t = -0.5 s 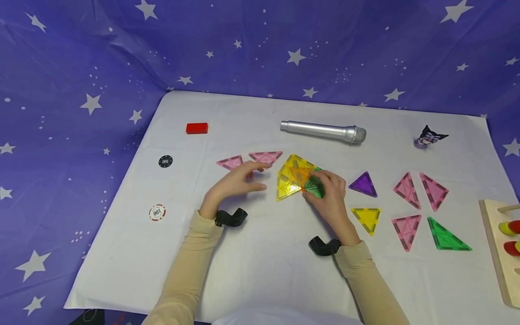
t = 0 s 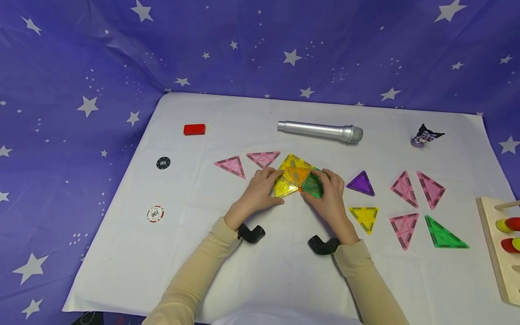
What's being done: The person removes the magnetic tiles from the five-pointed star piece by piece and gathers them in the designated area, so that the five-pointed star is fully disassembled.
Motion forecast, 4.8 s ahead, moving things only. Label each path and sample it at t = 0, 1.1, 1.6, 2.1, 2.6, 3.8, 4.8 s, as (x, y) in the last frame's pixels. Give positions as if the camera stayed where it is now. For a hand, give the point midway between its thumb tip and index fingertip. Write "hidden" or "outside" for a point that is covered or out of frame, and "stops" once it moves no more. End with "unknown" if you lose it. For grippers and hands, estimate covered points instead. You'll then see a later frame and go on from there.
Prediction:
small yellow triangular tile: (284, 187) (287, 193) (289, 196) (287, 195) (284, 195) (216, 166) (202, 162)
left hand: (283, 186) (285, 193) (288, 195) (288, 200) (288, 200) (222, 167) (218, 152)

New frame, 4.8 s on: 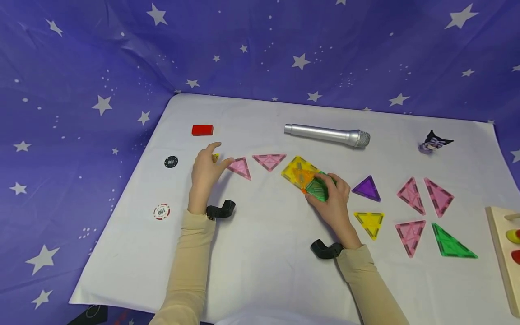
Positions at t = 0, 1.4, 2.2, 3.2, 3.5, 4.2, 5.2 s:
yellow right-triangle tile: (292, 170) (291, 173) (292, 174) (293, 170) (291, 177) (269, 194) (276, 202)
left hand: (226, 152) (296, 175) (292, 174) (293, 173) (288, 178) (266, 193) (306, 164)

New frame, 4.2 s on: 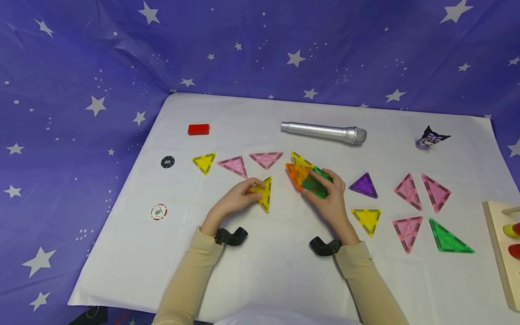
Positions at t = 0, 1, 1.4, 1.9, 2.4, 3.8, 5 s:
left hand: (262, 192) (302, 162) (305, 168) stops

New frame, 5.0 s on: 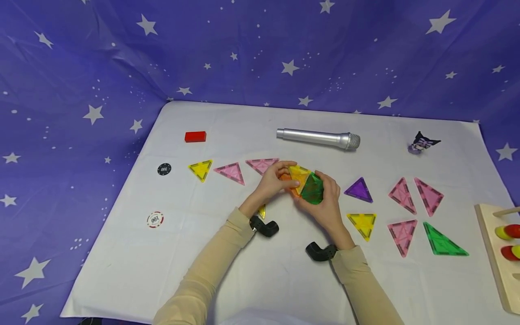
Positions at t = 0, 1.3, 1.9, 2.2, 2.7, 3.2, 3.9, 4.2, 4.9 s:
yellow right-triangle tile: (298, 173) (285, 172) (243, 195) (223, 201) (222, 202) (219, 206) stops
orange triangular magnetic tile: (292, 182) (294, 186) (292, 186) (292, 186) (292, 186) (292, 186) (291, 186) (286, 184) (232, 190)
left hand: (296, 174) (285, 169) (251, 184) (228, 196) (225, 198) (258, 185) (292, 192) (287, 190) (232, 191)

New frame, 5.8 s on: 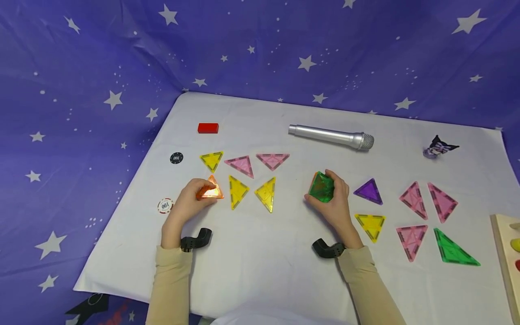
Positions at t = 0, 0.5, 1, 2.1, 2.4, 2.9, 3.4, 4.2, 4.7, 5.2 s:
green triangular magnetic tile: (322, 187) (322, 187) (315, 192) (315, 195) (316, 194) (318, 193) (318, 194) (320, 190) (336, 174) (324, 166)
orange triangular magnetic tile: (314, 180) (315, 180) hidden hidden hidden (302, 207) (302, 207) (303, 209) (303, 203) (303, 205)
left hand: (212, 193) (230, 182) (299, 179) (302, 190) (300, 189) stops
right hand: (316, 184) (316, 184) (308, 189) (309, 196) (308, 198) (309, 196) (310, 196) (322, 185) (341, 171) (333, 165)

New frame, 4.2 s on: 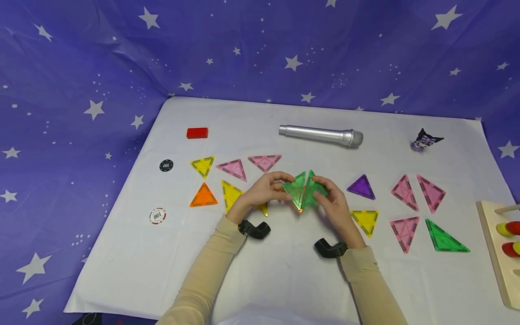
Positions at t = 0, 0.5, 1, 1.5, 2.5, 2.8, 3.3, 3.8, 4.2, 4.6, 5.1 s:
green triangular magnetic tile: (314, 190) (328, 173) (316, 165) stops
green triangular magnetic tile: (296, 190) (293, 191) (294, 193) (295, 194) (303, 186) (301, 187) (303, 188) (323, 185) (315, 189) (309, 194) (308, 195)
orange triangular magnetic tile: (298, 209) (298, 204) (298, 205) (298, 207) (297, 196) (293, 193) (291, 188) (285, 194) (291, 219) (293, 230) (292, 240)
left hand: (291, 189) (289, 191) (291, 191) (292, 192) (295, 191) (296, 188) (295, 191) (290, 194) (297, 221) (299, 234) (300, 236)
right hand: (315, 184) (333, 170) (325, 163) (309, 176) (314, 183) (312, 184) (316, 184) (335, 182) (328, 192) (319, 196) (315, 198)

